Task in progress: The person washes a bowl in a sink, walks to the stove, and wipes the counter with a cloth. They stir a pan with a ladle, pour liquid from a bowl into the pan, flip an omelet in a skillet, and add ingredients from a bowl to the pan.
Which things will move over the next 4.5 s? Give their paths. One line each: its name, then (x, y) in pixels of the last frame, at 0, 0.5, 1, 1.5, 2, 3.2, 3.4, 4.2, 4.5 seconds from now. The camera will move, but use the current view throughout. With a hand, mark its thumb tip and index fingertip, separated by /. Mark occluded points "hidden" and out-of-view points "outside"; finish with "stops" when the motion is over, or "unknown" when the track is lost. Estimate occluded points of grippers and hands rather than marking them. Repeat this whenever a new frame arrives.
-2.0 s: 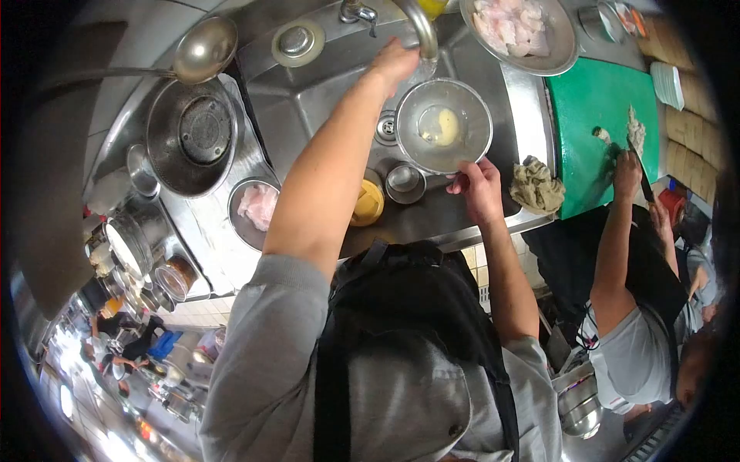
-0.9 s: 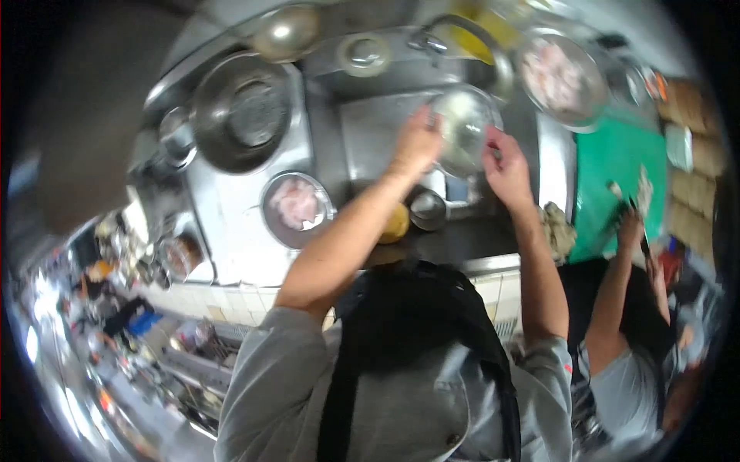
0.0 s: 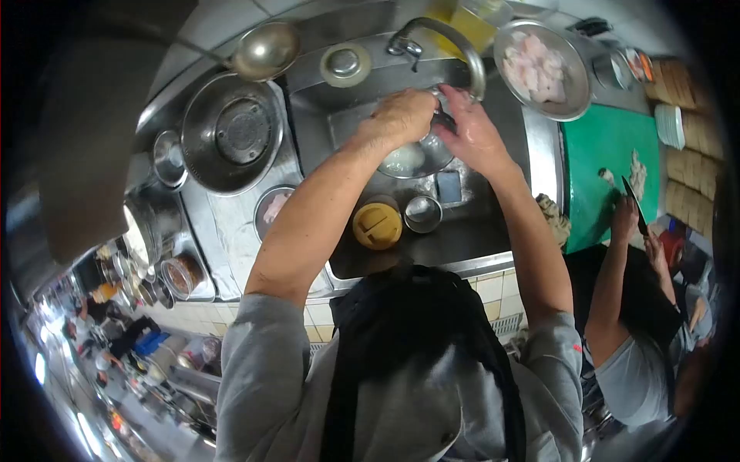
steel mixing bowl: (416, 144) (449, 147) (466, 157) (450, 135) (466, 146) (436, 194) (397, 187) (264, 224) (238, 224)
stack of small steel bowls: (169, 158) (169, 158) (169, 158) (169, 158) (169, 158) (169, 158) (169, 158) (181, 242) (188, 314)
left hand: (414, 120)/(434, 111) (472, 119)/(462, 101) (465, 123)/(474, 107) (447, 121)/(471, 115) (471, 122)/(466, 108) (209, 213)/(204, 202) (190, 216)/(193, 212) (191, 264)/(188, 252) (208, 334)/(202, 322)
right hand: (441, 122)/(441, 91) (471, 161)/(467, 152) (485, 181)/(481, 168) (473, 156)/(481, 118) (477, 152)/(469, 147) (445, 216)/(453, 191) (396, 222)/(399, 201) (253, 252)/(260, 237) (226, 244)/(234, 236)

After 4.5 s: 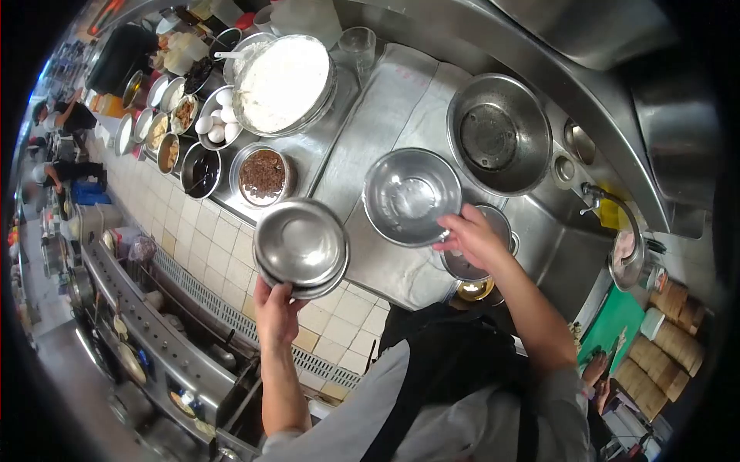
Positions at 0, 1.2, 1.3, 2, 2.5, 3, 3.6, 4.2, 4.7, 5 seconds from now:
steel mixing bowl: (412, 196) (403, 87) (403, 87) hidden hidden hidden hidden hidden hidden hidden
stack of small steel bowls: (301, 246) (406, 62) (406, 62) (410, 75) (430, 86) (411, 76) stops
small shallow steel bowl: hidden hidden hidden hidden hidden (398, 72) (374, 119) (389, 133) stops
left hand: (288, 285)/(282, 262) (384, 110)/(362, 106) (381, 96)/(367, 99) (415, 95)/(399, 87) (416, 79)/(405, 59) (466, 67)/(447, 53) (399, 151)/(396, 130) (378, 227)/(360, 193) (388, 407)/(379, 404) (417, 406)/(411, 402)
right hand: (441, 217)/(439, 214) (544, 287)/(539, 272) (544, 288)/(539, 273) (533, 284)/(530, 273) (525, 284)/(523, 273) (519, 286)/(518, 273) (530, 293)/(530, 282) (523, 301)/(519, 290) (488, 316)/(478, 305) (470, 358)/(462, 353)

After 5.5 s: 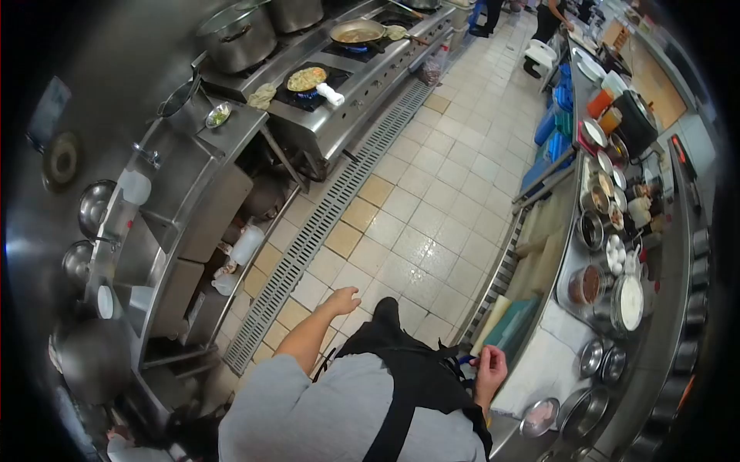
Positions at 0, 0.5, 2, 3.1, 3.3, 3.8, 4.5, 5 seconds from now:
beige cloth: (397, 32) (397, 32) (397, 32) (391, 27) (386, 34) outside (375, 5) (360, 23)
steel ladle with wooden handle: hidden (386, 30) (386, 30) (386, 30) (386, 30) (379, 30) (429, 9) (435, 6)
left hand: (359, 302)/(356, 290) (370, 252)/(367, 243) (409, 92)/(408, 93) (402, 25)/(400, 19) (398, 26)/(397, 25) outside outside (365, 18)/(359, 16)
right hand: (485, 350)/(485, 348) (500, 303)/(502, 308) (473, 112)/(474, 117) (433, 29)/(432, 26) (424, 26)/(423, 22) (406, 29)/(403, 31) (450, 21)/(450, 21) (453, 18)/(454, 20)

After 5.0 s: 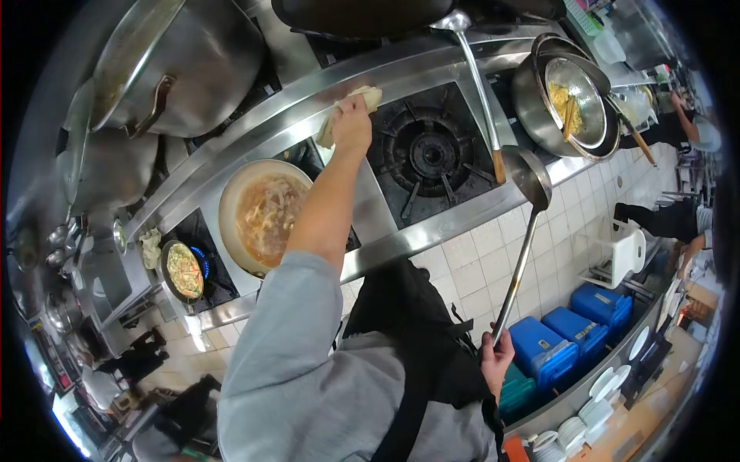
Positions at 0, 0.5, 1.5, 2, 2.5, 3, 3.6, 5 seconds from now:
beige cloth: (353, 110) (367, 198) (422, 227) (398, 228) stops
steel ladle with wooden handle: (530, 231) (537, 239) (559, 239) (488, 296) (428, 339) (369, 338) (320, 273) (335, 308)
large frying pan with black handle: (266, 216) (266, 216) (266, 216) (266, 216) (266, 216) (266, 216) (271, 221) (262, 234)
left hand: (360, 117)/(352, 100) (375, 223)/(367, 213) (417, 251)/(423, 237) (384, 342)/(385, 327) (308, 340)/(303, 332) (237, 340)/(258, 331) (252, 329)/(243, 324) (252, 330)/(243, 323)
right hand: (485, 336)/(490, 327) (492, 328)/(497, 317) (496, 355)/(505, 337) (474, 378)/(479, 356) (416, 403)/(423, 384) (365, 400)/(378, 378) (346, 347)/(339, 321) (378, 371)/(359, 351)

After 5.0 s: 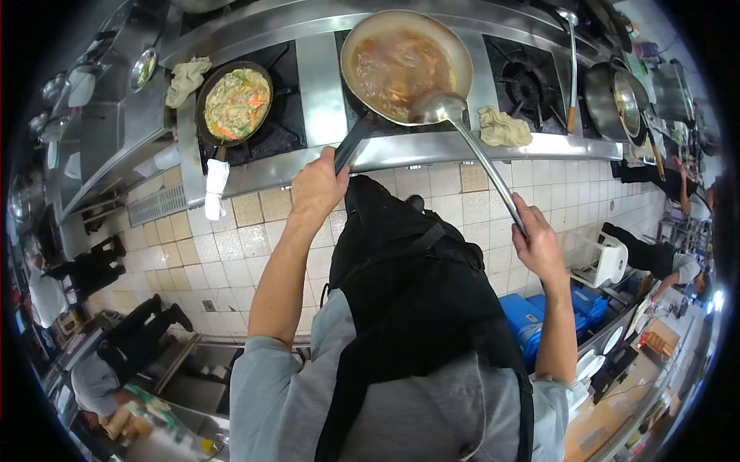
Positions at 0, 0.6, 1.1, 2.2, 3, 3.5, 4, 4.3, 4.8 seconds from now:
steel ladle with wooden handle: (480, 156) (452, 117) (469, 114) (445, 106) (448, 109) (470, 113) (449, 138) (447, 122) (484, 119)
left hand: (344, 172)/(330, 162) (311, 259)/(292, 250) (304, 260)/(292, 260) (302, 275)/(291, 274) (300, 271)/(288, 270) (347, 178)/(320, 155) (331, 167)/(317, 160) (331, 167)/(316, 160) (329, 180)/(301, 155)
right hand: (519, 229)/(517, 195) (480, 177)/(483, 147) (482, 173)/(487, 144) (458, 154)/(465, 127) (455, 152)/(457, 129) (478, 162)/(486, 137) (463, 168)/(454, 154) (461, 162)/(455, 145) (486, 162)/(495, 135)

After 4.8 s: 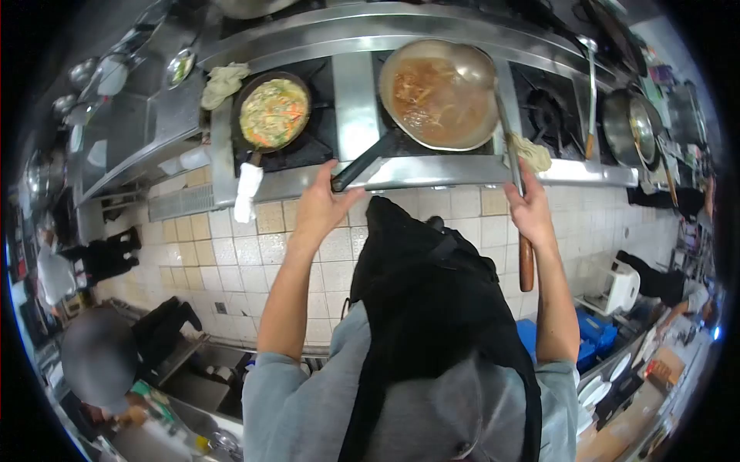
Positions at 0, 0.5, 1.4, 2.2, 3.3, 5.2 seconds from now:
steel ladle with wooden handle: (509, 144) (478, 163) (517, 147) (525, 144) (494, 142) (542, 204)
left hand: (362, 193)/(337, 167) (333, 283)/(312, 276) (327, 270)/(311, 266) (327, 272)/(311, 267) (252, 227)/(248, 214) (349, 218)/(304, 160)
right hand: (510, 185)/(518, 160) (491, 201)/(488, 182) (510, 213)/(517, 184) (529, 202)/(536, 184) (514, 193)/(519, 174) (669, 366)/(682, 301)

